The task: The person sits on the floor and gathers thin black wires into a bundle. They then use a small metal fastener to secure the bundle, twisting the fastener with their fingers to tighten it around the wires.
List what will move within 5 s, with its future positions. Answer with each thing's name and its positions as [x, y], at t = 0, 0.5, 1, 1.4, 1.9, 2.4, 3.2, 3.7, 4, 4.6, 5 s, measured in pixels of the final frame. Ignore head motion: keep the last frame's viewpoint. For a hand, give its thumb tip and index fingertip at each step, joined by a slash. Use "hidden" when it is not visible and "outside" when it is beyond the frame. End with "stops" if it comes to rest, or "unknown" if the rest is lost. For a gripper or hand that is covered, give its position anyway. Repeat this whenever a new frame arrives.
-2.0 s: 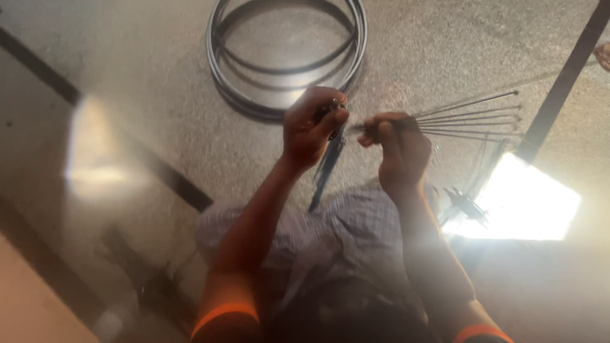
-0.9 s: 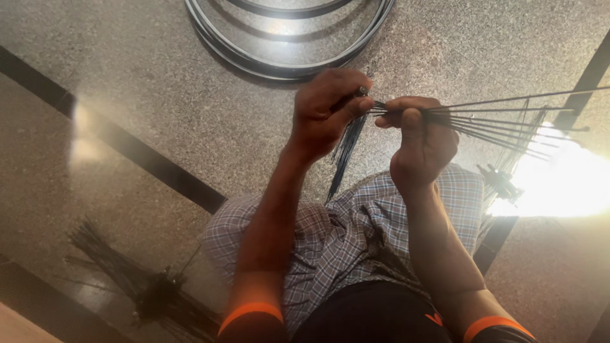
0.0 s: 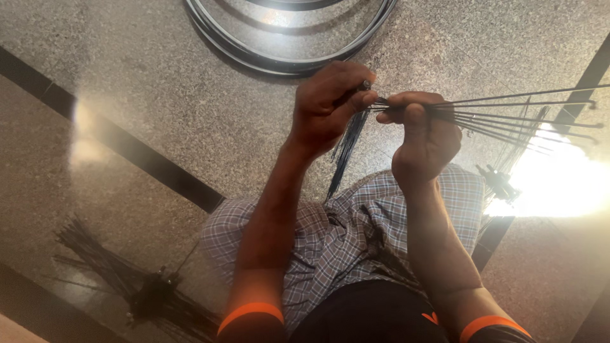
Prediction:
small metal wheel hub: [364, 89] [355, 82] [355, 83] [353, 84] [348, 85] [349, 85] [345, 78] [348, 82] [346, 81] [336, 83] [340, 85]
handful of thin black spokes: [472, 114] [462, 101] [470, 111] [461, 103] [393, 90] [467, 111] [446, 104] [458, 109] [443, 101] [467, 106] [465, 111]
left hand: [372, 94]/[373, 80] [364, 88]/[365, 76] [365, 87]/[364, 76] [362, 88]/[361, 74] [355, 89]/[355, 73] [356, 89]/[357, 76] [348, 81]/[353, 69] [354, 86]/[356, 72] [352, 85]/[355, 71] [341, 82]/[344, 72] [345, 86]/[349, 76]
right hand: [416, 102]/[402, 99] [411, 94]/[400, 96] [418, 97]/[403, 95] [403, 93]/[390, 90] [368, 103]/[371, 108] [412, 97]/[395, 92] [399, 96]/[391, 93] [404, 97]/[390, 92] [382, 93]/[378, 93] [407, 98]/[396, 94] [411, 98]/[396, 93]

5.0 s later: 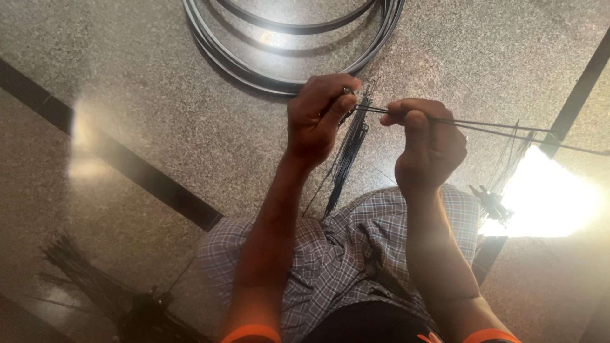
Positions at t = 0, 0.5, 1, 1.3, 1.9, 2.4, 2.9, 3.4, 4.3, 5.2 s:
small metal wheel hub: [346, 95] [348, 94] [350, 95] [351, 95] [350, 96] [352, 91] stops
handful of thin black spokes: [467, 124] [445, 104] [478, 105] [470, 106] hidden hidden hidden hidden hidden hidden
large bundle of black spokes: [349, 154] [349, 154] [349, 154] [349, 154] [349, 154] [349, 154] [361, 141] [361, 137] [365, 131] [352, 141]
left hand: [351, 96]/[355, 87] [353, 95]/[357, 84] [352, 92]/[360, 83] [354, 93]/[360, 85] [351, 92]/[359, 83] [354, 91]/[359, 81] [356, 90]/[361, 81] [358, 91]/[362, 84] stops
right hand: [417, 110]/[401, 105] [388, 101]/[386, 101] [410, 102]/[400, 98] [401, 104]/[392, 100] [382, 96]/[386, 86] [312, 195]/[316, 196] [323, 155]/[321, 158] [319, 145]/[322, 145] [322, 150]/[323, 144] [365, 132]/[363, 139]

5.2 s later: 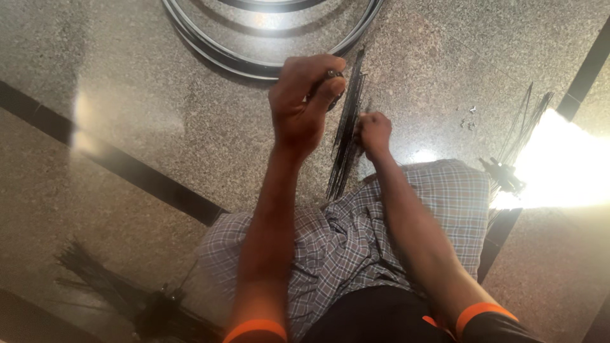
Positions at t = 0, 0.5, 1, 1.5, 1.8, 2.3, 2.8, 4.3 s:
handful of thin black spokes: [364, 129] [398, 137] [412, 117] [449, 102] [455, 125] [439, 118] [451, 100] [444, 113]
right hand: [363, 116]/[362, 123] [420, 114]/[419, 103] [404, 119]/[392, 115] [417, 107]/[411, 102] [413, 109]/[401, 100] [391, 101]/[383, 96] [404, 89]/[395, 84] [388, 96]/[378, 90]

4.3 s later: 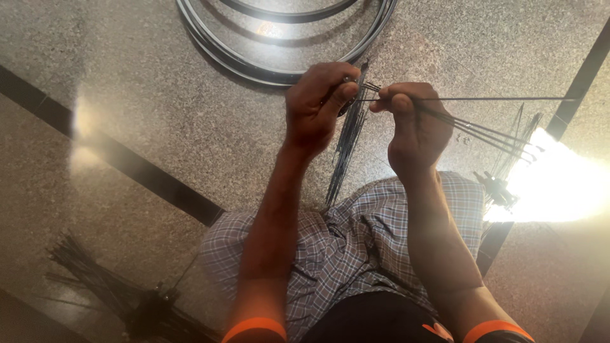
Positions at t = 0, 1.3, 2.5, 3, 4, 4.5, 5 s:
handful of thin black spokes: [453, 114] [483, 103] [485, 60] [481, 63] [414, 72] [447, 47] [422, 45]
right hand: [401, 97]/[391, 91] [452, 98]/[430, 88] [450, 63]/[424, 66] [440, 70]/[420, 70] [414, 57]/[396, 68] [426, 56]/[404, 55] [420, 40]/[400, 46]

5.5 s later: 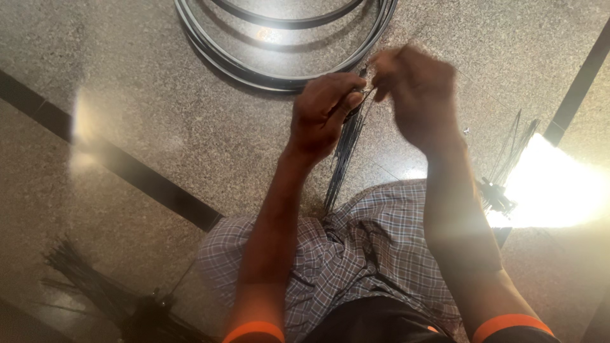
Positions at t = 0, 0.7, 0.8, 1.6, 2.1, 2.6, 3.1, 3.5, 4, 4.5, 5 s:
small metal wheel hub: [355, 91] [349, 88] [349, 87] [358, 87] [360, 96] [365, 103] [360, 111] [358, 107] [354, 109] [356, 108] [350, 102]
handful of thin black spokes: hidden hidden hidden [373, 129] [392, 111] [383, 128] [388, 133] [378, 137] [371, 128] [389, 127] [442, 96]
left hand: [357, 92]/[364, 86] [352, 81]/[351, 76] [351, 83]/[351, 77] [365, 88]/[361, 81] [366, 96]/[363, 94] [371, 104]/[367, 96] [367, 108]/[364, 102] [363, 105]/[359, 98] [360, 105]/[357, 99] [362, 104]/[357, 98] [358, 97]/[356, 97]
right hand: [382, 61]/[373, 66] [346, 129]/[359, 135] [348, 129]/[355, 135] [373, 120]/[366, 121] [380, 126]/[376, 121] [368, 147]/[367, 144] [370, 145]/[371, 144] [363, 149]/[362, 146] [367, 144]/[360, 143] [369, 143]/[364, 142] [399, 130]/[393, 126]

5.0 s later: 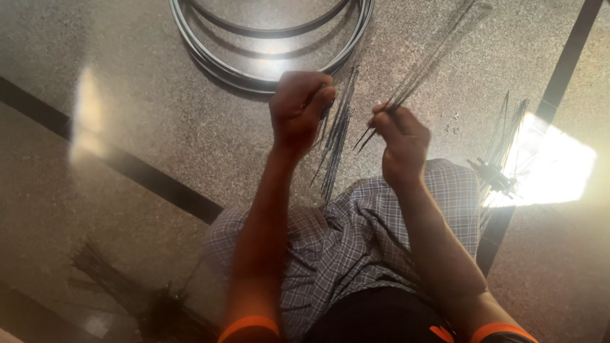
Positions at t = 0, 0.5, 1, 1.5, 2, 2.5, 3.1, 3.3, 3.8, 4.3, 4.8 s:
small metal wheel hub: [324, 92] [330, 100] stops
handful of thin black spokes: [416, 81] [446, 67] [420, 60] [400, 53] [388, 71] [458, 56] [450, 56] [452, 58] [427, 50] [396, 54] [399, 51]
left hand: [331, 87]/[330, 87] [336, 90]/[335, 88] [338, 91]/[340, 92] [343, 95]/[343, 91] [334, 93]/[336, 92] [334, 93]/[336, 90] [336, 93]/[338, 91] [338, 93]/[338, 93] [338, 93]/[339, 90] stops
right hand: [378, 117]/[373, 114] [398, 97]/[394, 91] [392, 84]/[389, 78] [376, 78]/[374, 72] [383, 83]/[375, 82] [422, 70]/[409, 69] [393, 73]/[384, 69] [392, 74]/[383, 71] [384, 67]/[376, 70] [369, 62]/[364, 78] [370, 63]/[365, 72]

